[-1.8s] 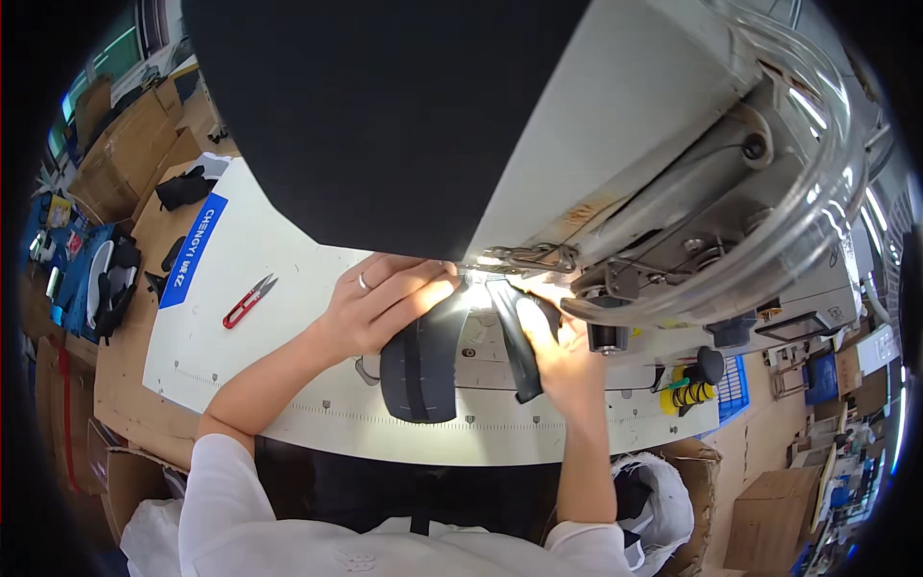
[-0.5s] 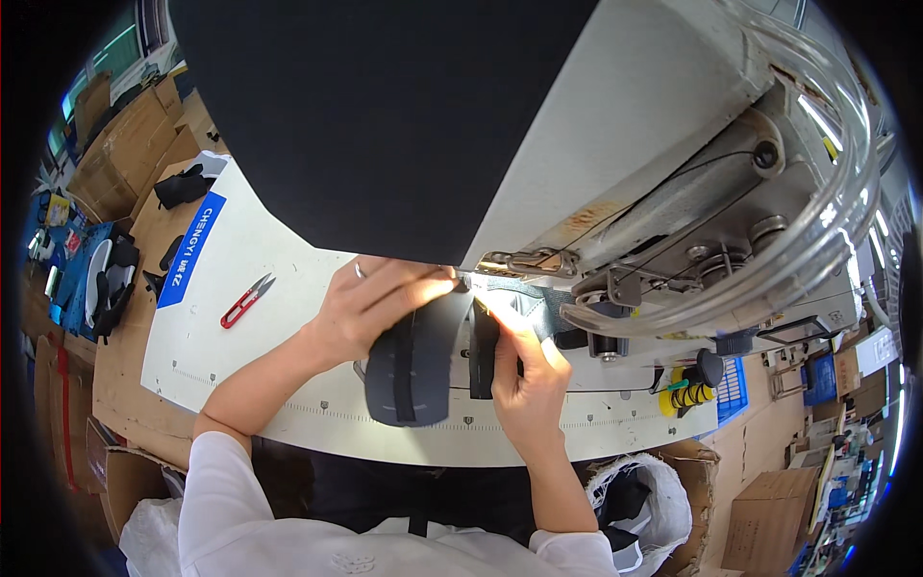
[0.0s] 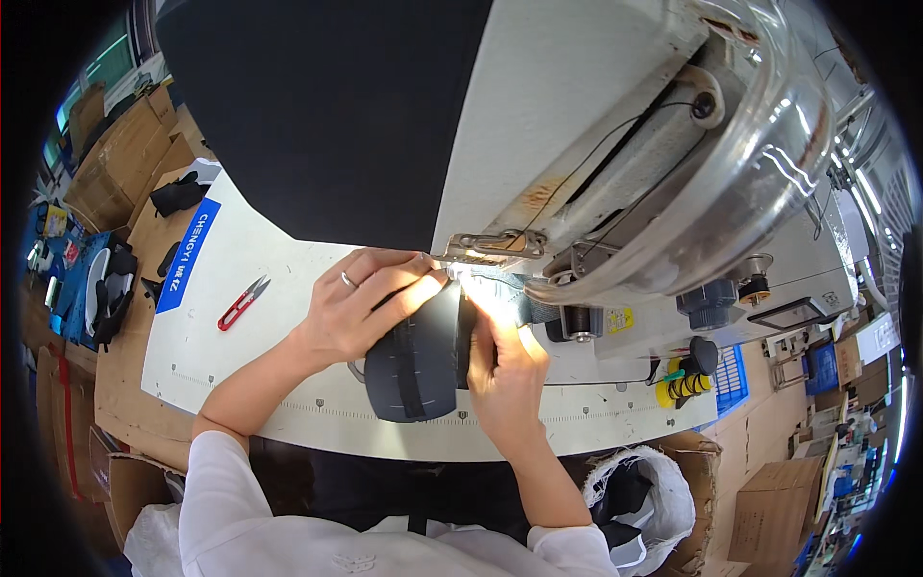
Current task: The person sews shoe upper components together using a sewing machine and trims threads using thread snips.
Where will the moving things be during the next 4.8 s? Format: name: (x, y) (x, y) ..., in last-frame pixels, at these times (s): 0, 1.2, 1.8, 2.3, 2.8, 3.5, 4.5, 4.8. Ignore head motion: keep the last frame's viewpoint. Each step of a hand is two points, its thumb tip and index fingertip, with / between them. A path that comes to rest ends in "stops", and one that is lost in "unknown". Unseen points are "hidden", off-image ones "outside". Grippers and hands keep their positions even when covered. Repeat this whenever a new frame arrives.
black and grey shoe upper: (430, 346) (428, 344) (429, 337) (444, 324) (445, 313) (449, 300) (452, 290) (444, 280)
left hand: (418, 309)/(436, 280) (408, 317)/(426, 285) (400, 321)/(421, 291) (404, 346)/(431, 324) (394, 328)/(423, 308) (405, 304)/(425, 297) (411, 315)/(415, 309) (406, 280)/(414, 284)
right hand: (483, 330)/(470, 294) (455, 330)/(483, 289) (457, 324)/(486, 286) (465, 324)/(491, 284) (468, 328)/(495, 289) (475, 318)/(496, 284) (482, 298)/(491, 282) (477, 296)/(494, 283)

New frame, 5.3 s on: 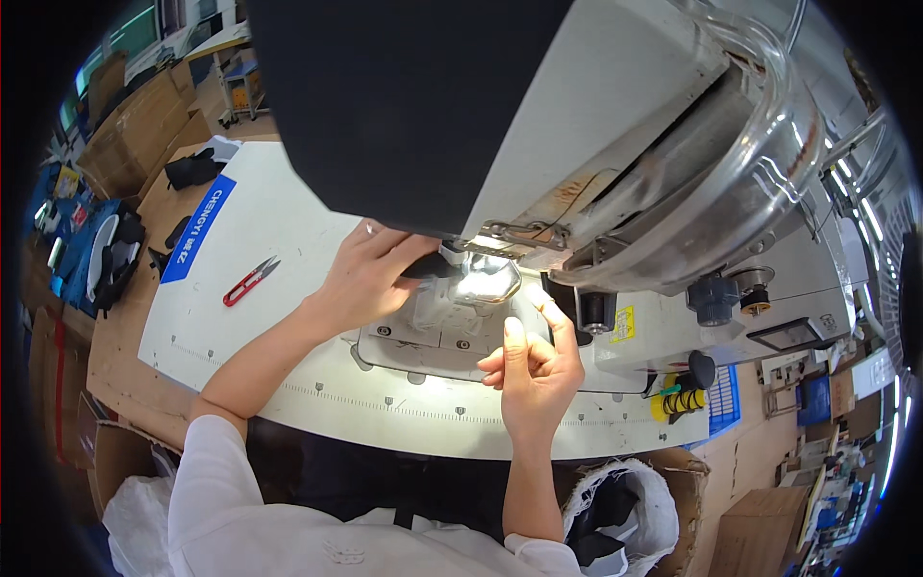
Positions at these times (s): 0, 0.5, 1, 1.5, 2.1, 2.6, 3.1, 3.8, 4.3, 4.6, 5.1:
black and grey shoe upper: (425, 264) (312, 318) (311, 368) (353, 362) (424, 356) (422, 347) (421, 346) (430, 343) (439, 339) (439, 332) (446, 306)
left hand: (411, 280)/(435, 254) (306, 367)/(282, 227) (213, 372)/(238, 335) (240, 372)/(270, 355) (414, 312)/(400, 335) (416, 299)/(403, 326) (419, 294)/(406, 318) (417, 352)/(404, 269) (436, 432)/(447, 409) (447, 427)/(457, 405) (451, 389)/(460, 367)
right hand: (514, 324)/(530, 297) (340, 356)/(347, 331) (382, 356)/(375, 348) (460, 321)/(454, 314) (501, 317)/(519, 308) (497, 313)/(493, 303) (495, 313)/(492, 301) (486, 346)/(487, 320) (510, 355)/(481, 339) (516, 353)/(486, 335) (519, 327)/(494, 302)

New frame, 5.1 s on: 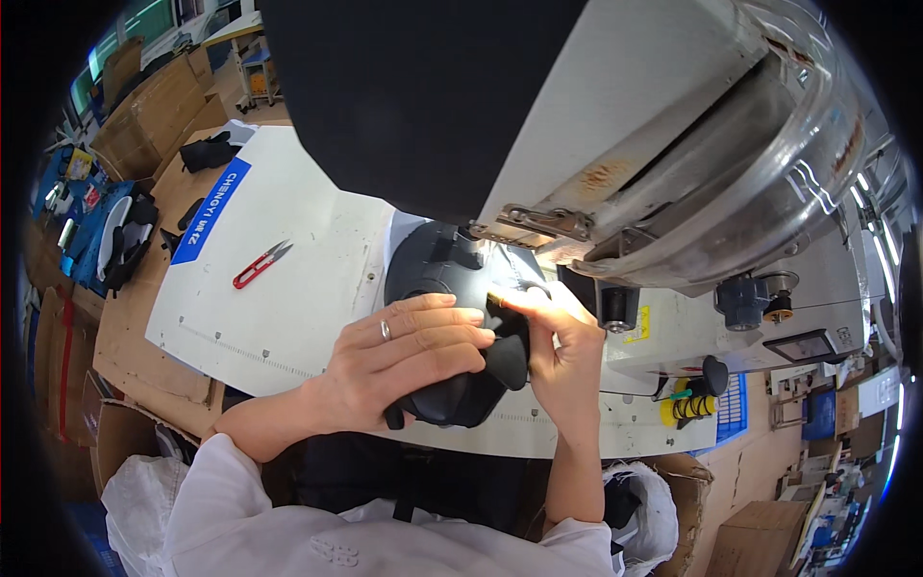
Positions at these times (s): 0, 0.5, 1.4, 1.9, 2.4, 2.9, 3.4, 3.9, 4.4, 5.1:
black and grey shoe upper: (459, 296) (471, 311) (474, 337) (479, 338) (484, 337) (484, 333) (450, 347) (408, 376) (379, 404) (354, 284)
left hand: (460, 381)/(470, 358) (434, 372)/(467, 342) (411, 359)/(475, 331) (415, 333)/(475, 311) (422, 318)/(475, 296) (430, 314)/(481, 281) (389, 268)/(382, 265) (358, 327)/(333, 316) (335, 354)/(319, 338) (291, 213)/(302, 185)
right hand: (531, 320)/(507, 295) (526, 349)/(501, 331) (529, 331)/(506, 310) (547, 294)/(551, 294) (550, 297)/(557, 287) (548, 284)/(554, 275) (542, 295)/(539, 284) (440, 376)/(452, 314) (422, 407)/(426, 334) (549, 320)/(556, 297)

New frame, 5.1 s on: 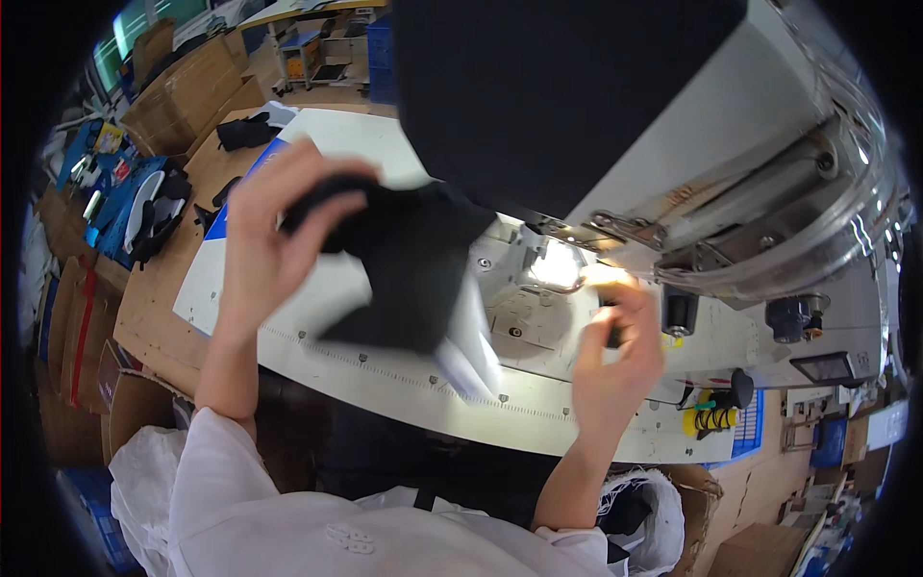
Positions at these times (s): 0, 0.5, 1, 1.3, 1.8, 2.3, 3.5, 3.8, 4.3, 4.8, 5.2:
black and grey shoe upper: (411, 274) (498, 268) (501, 275) (504, 275) (504, 273) (506, 274) (412, 366) (469, 370) (456, 354) (452, 347) (471, 340)
left hand: (348, 197)/(363, 169) (485, 294)/(515, 287) (483, 310)/(499, 308) (475, 300)/(498, 301) (475, 292)/(499, 294) (479, 286)/(495, 285) (421, 243)/(447, 188) (510, 245)/(500, 236) (496, 225)/(502, 205) (502, 232)/(506, 212) (504, 199)/(509, 189)
right hand: (596, 324)/(605, 301) (579, 243)/(574, 230) (590, 296)/(583, 281) (592, 292)/(588, 277) (584, 285)/(583, 267) (574, 282)/(578, 270) (410, 330)/(447, 333) (503, 324)/(509, 324) (512, 298)/(515, 294) (516, 294)/(514, 297) (536, 290)/(536, 287)

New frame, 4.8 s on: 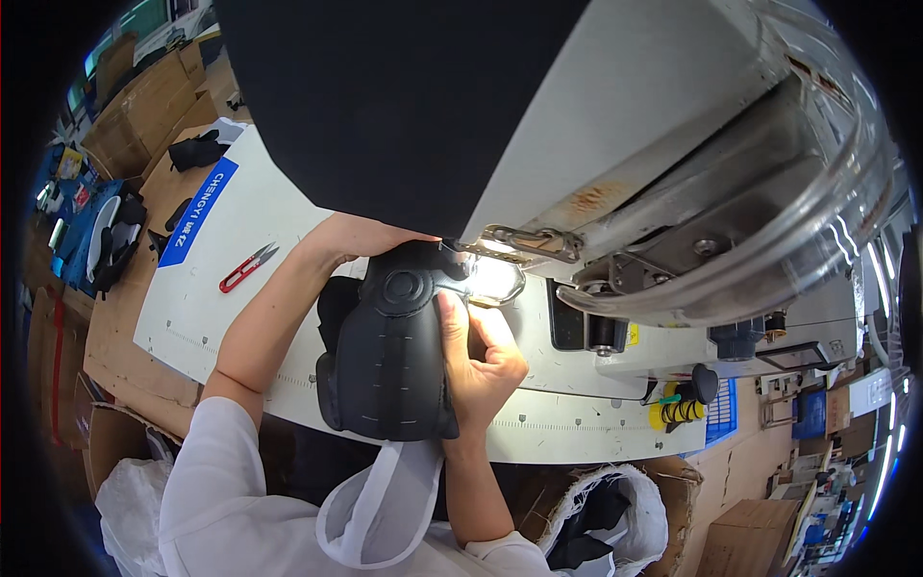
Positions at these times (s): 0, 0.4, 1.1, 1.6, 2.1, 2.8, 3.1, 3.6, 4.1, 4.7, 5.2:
black and grey shoe upper: (392, 361) (411, 352) (454, 378) (415, 386) (422, 385) (418, 388) (424, 389) (425, 388) (634, 537) hidden hidden
red thread snips: (248, 268) (248, 268) (253, 262) (318, 389) (321, 382) (324, 394) (329, 392) (384, 342) (279, 296) (286, 307) (286, 307)
left hand: (435, 240)/(440, 219) (435, 206)/(441, 195) (263, 266)/(261, 248) (314, 394)/(316, 373) (326, 388)/(323, 370) (321, 400)/(320, 382) (328, 400)/(327, 383) (384, 348)/(380, 332) (286, 292)/(277, 258) (226, 308)/(204, 275) (150, 240)/(129, 223)
right hand: (452, 303)/(450, 306) (473, 297)/(473, 294) (407, 412)/(409, 416) (373, 425)/(372, 429) (374, 424)/(376, 427) (374, 425)/(376, 428) (377, 427)/(379, 430) (371, 427)/(371, 426) (634, 530)/(644, 526) (583, 427)/(593, 416) (179, 305)/(178, 272)

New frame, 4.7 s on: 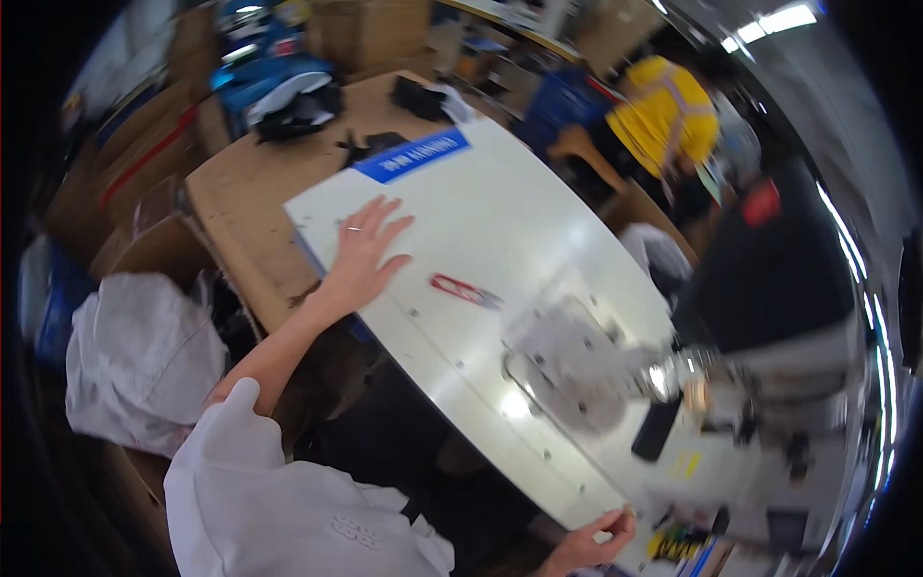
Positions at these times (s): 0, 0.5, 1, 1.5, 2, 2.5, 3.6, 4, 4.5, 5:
stack of black and grey shoe uppers: (294, 105) (294, 105) (281, 119) (288, 177) stops
black and grey shoe upper: (430, 100) (430, 100) (430, 100) (430, 100) (420, 111) (450, 47) (586, 285) (591, 354) (596, 376) (593, 399)
left hand: (400, 256)/(404, 216) (333, 140)/(323, 109) (305, 131)/(304, 130) (361, 119)/(355, 125) (396, 122)/(412, 110) (453, 65)/(444, 47) (616, 221)/(625, 204) (567, 381)/(583, 387) (603, 397)/(631, 404) (596, 392)/(624, 381)
right hand: (618, 514)/(629, 509) (341, 216)/(358, 189) (334, 210)/(350, 186) (337, 208)/(353, 183) (332, 218)/(349, 195) (325, 209)/(345, 181) (666, 323)/(655, 319) (663, 395)/(665, 391) (695, 407)/(686, 403) (619, 421)/(625, 421)

